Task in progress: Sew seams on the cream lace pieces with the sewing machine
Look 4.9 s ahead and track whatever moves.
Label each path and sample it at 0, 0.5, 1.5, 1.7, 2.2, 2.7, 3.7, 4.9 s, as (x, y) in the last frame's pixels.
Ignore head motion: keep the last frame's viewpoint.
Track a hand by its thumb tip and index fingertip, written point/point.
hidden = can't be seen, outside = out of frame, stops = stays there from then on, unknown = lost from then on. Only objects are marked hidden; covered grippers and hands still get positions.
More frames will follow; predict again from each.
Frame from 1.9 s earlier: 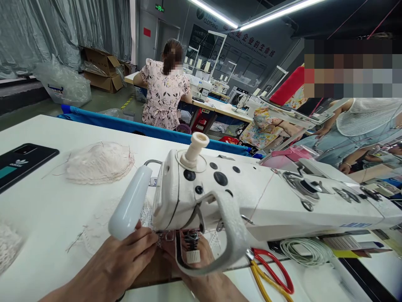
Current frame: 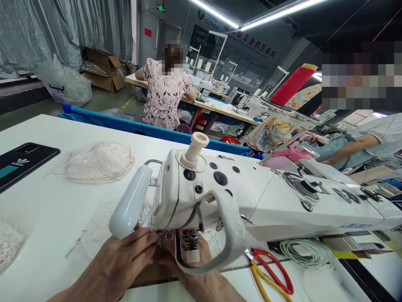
cream lace piece: (113, 228) (115, 228) (117, 228) (118, 226) (155, 292) (154, 290) (162, 249) (164, 245)
left hand: (151, 245)/(144, 269) (145, 248)/(155, 259) (145, 236)/(153, 251) (144, 232)/(151, 243) (134, 263)/(152, 253) (143, 288)/(152, 284) (142, 237)/(154, 234) (146, 257)/(157, 253)
right hand: (159, 255)/(162, 244) (155, 259)/(159, 244) (160, 248)/(166, 240) (179, 239)/(184, 243) (169, 281)/(184, 263) outside/(163, 298) (163, 247)/(166, 234) (174, 266)/(161, 265)

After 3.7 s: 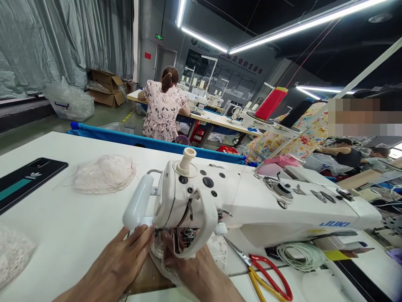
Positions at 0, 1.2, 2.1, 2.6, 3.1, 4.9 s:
cream lace piece: (162, 256) (164, 250) (162, 254) (162, 250) (162, 247) (213, 268)
left hand: (143, 244)/(155, 242) (148, 262)/(158, 260) (152, 250)/(158, 249) (148, 248)/(159, 244) (147, 247)/(158, 242) unknown
right hand: (163, 254)/(166, 241) (174, 269)/(162, 268) (148, 297)/(163, 241) (161, 277)/(158, 259) (163, 271)/(155, 263) outside

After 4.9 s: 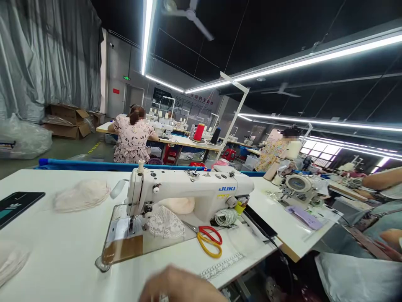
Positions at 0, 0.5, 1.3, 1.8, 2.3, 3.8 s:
cream lace piece: (165, 223) (165, 223) outside outside hidden outside

